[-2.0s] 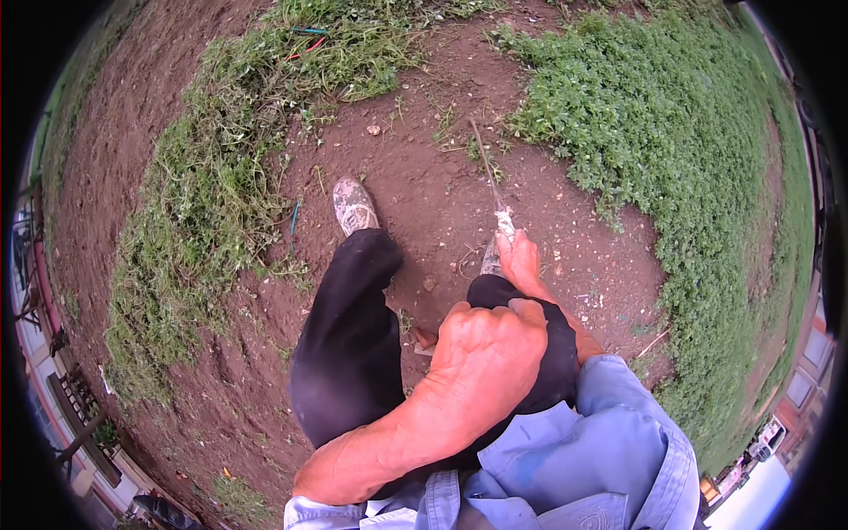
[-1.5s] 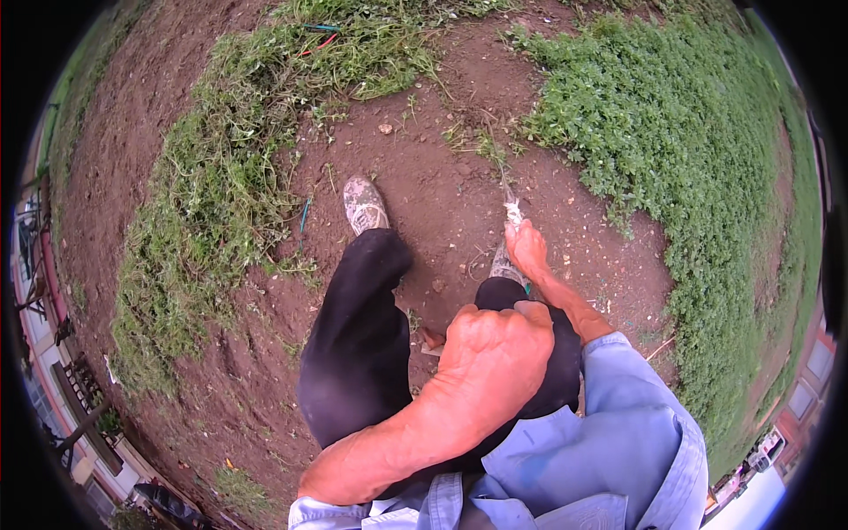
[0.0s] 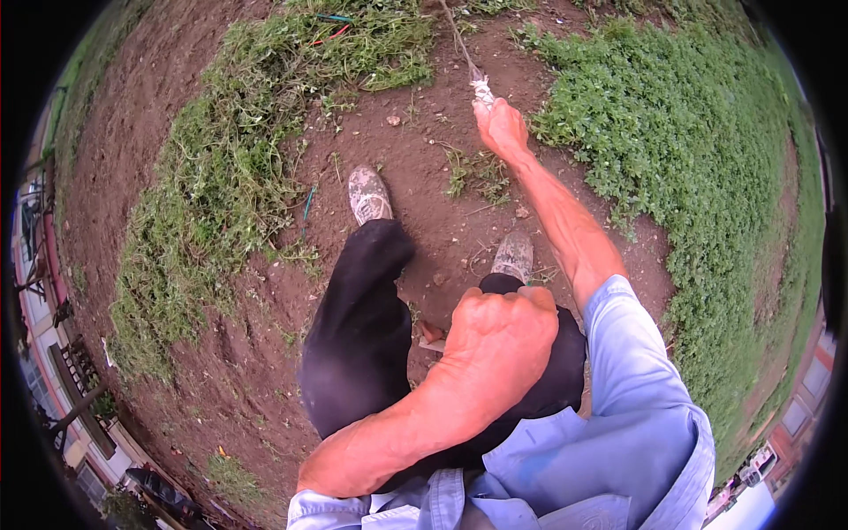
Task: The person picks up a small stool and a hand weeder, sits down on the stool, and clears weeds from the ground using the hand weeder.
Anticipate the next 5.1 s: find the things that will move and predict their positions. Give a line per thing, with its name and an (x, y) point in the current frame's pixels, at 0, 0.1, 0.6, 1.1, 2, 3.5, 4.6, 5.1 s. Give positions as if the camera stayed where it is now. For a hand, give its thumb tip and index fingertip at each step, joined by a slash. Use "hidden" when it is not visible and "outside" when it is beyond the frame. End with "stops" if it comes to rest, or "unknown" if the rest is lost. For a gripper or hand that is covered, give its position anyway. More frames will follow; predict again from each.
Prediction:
hand weeder with cloth-wrapped handle: (476, 74) (493, 100) (569, 260) (544, 142) (577, 171) (585, 197) (612, 289) (645, 311)
right hand: (480, 111)/(494, 119) (505, 137)/(519, 147) (560, 285)/(569, 294) (550, 175)/(556, 187) (572, 198)/(579, 208) (582, 217)/(588, 230) (603, 310)/(605, 319) (622, 323)/(624, 336)

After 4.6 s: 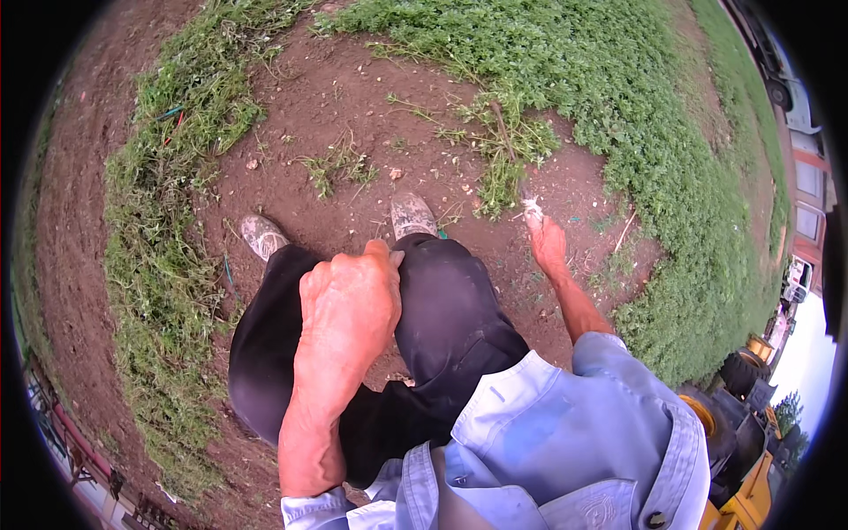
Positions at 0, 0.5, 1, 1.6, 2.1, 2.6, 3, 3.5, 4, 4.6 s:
hand weeder with cloth-wrapped handle: (526, 193) (574, 196) (375, 127) (432, 185) (539, 180) (473, 160) (364, 167) (243, 153) (435, 179) (428, 96)
left hand: (391, 265)/(370, 279) (385, 266)/(370, 271) (360, 268)/(351, 268) (374, 268)/(362, 268) (374, 264)/(355, 268) (369, 263)/(357, 264) (370, 259)/(368, 250) (374, 265)/(377, 259) (379, 268)/(366, 272) (391, 267)/(372, 280)
right hand: (527, 218)/(538, 225) (557, 220)/(568, 230) (408, 174)/(425, 170) (454, 219)/(466, 215) (524, 203)/(533, 210) (465, 201)/(478, 202) (400, 200)/(410, 196) (283, 168)/(301, 170) (440, 210)/(449, 214) (440, 110)/(454, 136)

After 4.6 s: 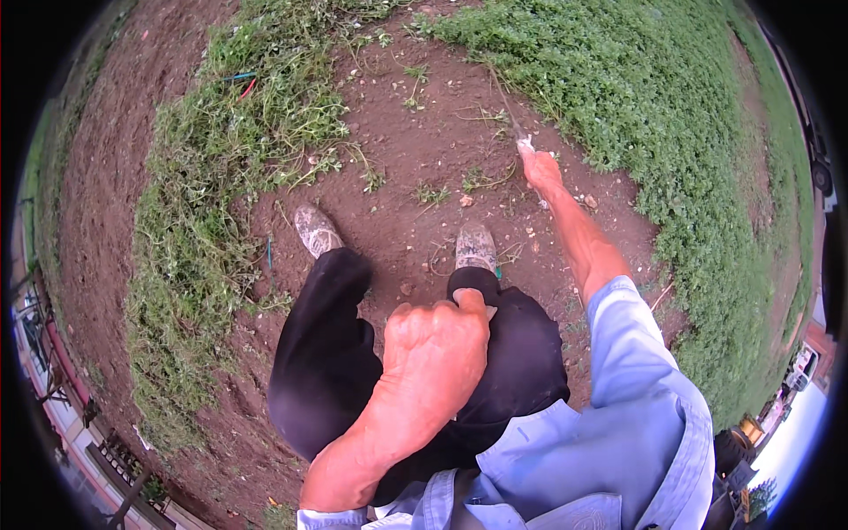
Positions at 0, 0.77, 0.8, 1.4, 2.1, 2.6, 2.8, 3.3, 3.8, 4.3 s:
hand weeder with cloth-wrapped handle: (517, 129) (447, 80) (443, 68) (505, 147) (555, 196) (496, 61) (549, 146) (518, 100) (561, 230) (530, 184)
left hand: (482, 316)/(461, 325) (481, 334)/(458, 309) (482, 330)/(459, 306) (455, 316)/(430, 279) (440, 316)/(423, 276) (454, 304)/(434, 278) (452, 298)/(424, 277) (458, 302)/(435, 282) (453, 311)/(443, 282) (454, 313)/(444, 292)
right hand: (526, 146)/(531, 174) (455, 101)/(469, 116) (450, 86)/(464, 101) (509, 163)/(520, 173) (554, 209)/(562, 221) (499, 78)/(514, 97) (547, 162)/(556, 180) (521, 130)/(530, 142) (554, 246)/(559, 256) (529, 206)/(538, 220)

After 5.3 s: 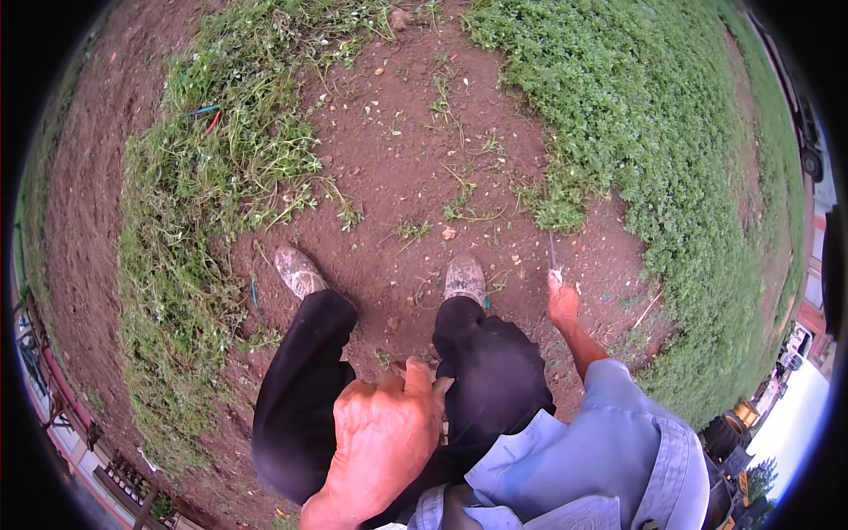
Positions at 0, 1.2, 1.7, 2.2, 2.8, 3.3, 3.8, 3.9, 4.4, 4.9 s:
hand weeder with cloth-wrapped handle: (554, 260) (544, 162) (553, 232) (547, 179) (540, 233) (605, 208) (520, 237) (495, 234) (559, 193) (460, 240)
left hand: (440, 393)/(422, 386) (474, 389)/(449, 389) (471, 386)/(444, 386) (472, 378)/(444, 384) (466, 393)/(442, 395) (456, 393)/(432, 399) stops
right hand: (553, 273)/(556, 287) (545, 195)/(551, 201) (551, 247)/(553, 258) (553, 206)/(554, 214) (532, 257)/(532, 273) (589, 227)/(579, 241) (503, 266)/(512, 274) (492, 267)/(503, 273) (542, 219)/(552, 228) (466, 275)/(480, 274)

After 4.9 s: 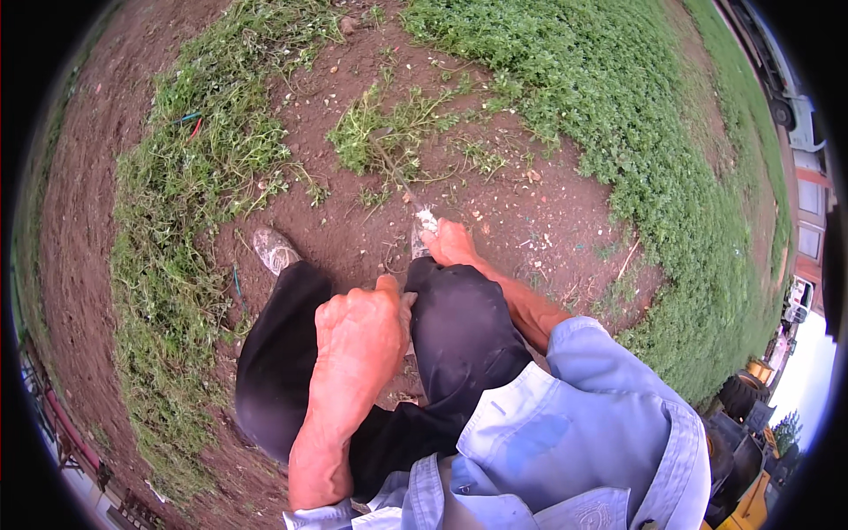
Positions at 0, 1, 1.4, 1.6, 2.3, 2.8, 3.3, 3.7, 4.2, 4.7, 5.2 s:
hand weeder with cloth-wrapped handle: (415, 201) (467, 182) (408, 173) (313, 116) (311, 145) (364, 169) (304, 143) (540, 238) (441, 206) (388, 215) (555, 303)
left hand: (402, 304)/(379, 310) (393, 299)/(372, 302) (398, 302)/(379, 308) (389, 299)/(373, 304) (402, 303)/(390, 307) (388, 316)/(384, 315) (398, 306)/(402, 302) (386, 318)/(386, 315) (384, 305)/(371, 307) (392, 300)/(374, 302) (398, 302)/(378, 304)
right hand: (425, 232)/(440, 233) (466, 221)/(484, 228) (419, 199)/(440, 196) (333, 145)/(357, 150) (324, 161)/(347, 155) (380, 197)/(404, 200) (329, 174)/(351, 178) (530, 247)/(541, 257) (450, 241)/(464, 241) (406, 241)/(422, 236) (549, 327)/(552, 333)

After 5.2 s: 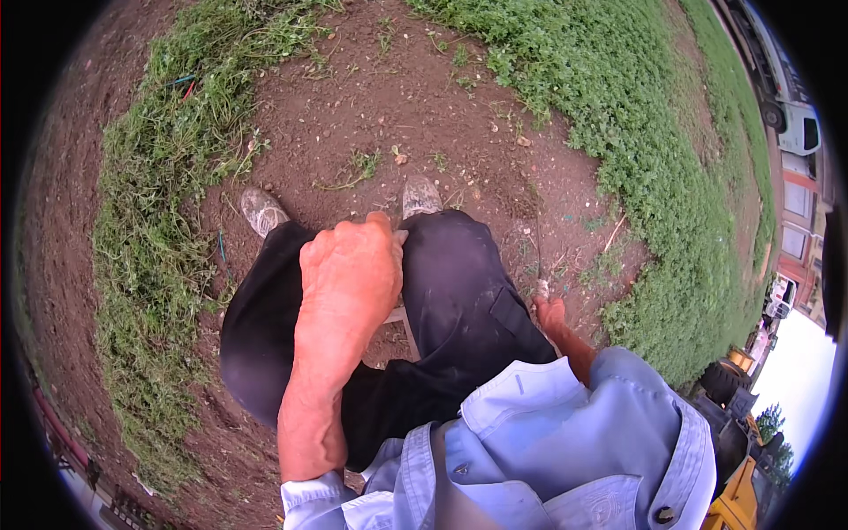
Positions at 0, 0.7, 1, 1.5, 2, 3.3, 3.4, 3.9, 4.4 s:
hand weeder with cloth-wrapped handle: (541, 272) (399, 186) (544, 272) (505, 354) (528, 334) (576, 283) (558, 292) (567, 309) (506, 338)
left hand: (397, 240)/(376, 245) (392, 232)/(367, 234) (401, 217)/(375, 215) (398, 232)/(367, 220) (498, 207)/(461, 189) (480, 208)/(457, 188) (481, 209)/(456, 188) (486, 203)/(460, 182) (494, 203)/(468, 180)
right hand: (536, 295)/(538, 302) (421, 215)/(431, 215) (521, 292)/(523, 302) (498, 381)/(499, 379) (520, 345)/(514, 347) (562, 288)/(556, 298) (540, 299)/(534, 309) (550, 310)/(544, 317) (491, 348)/(490, 354)

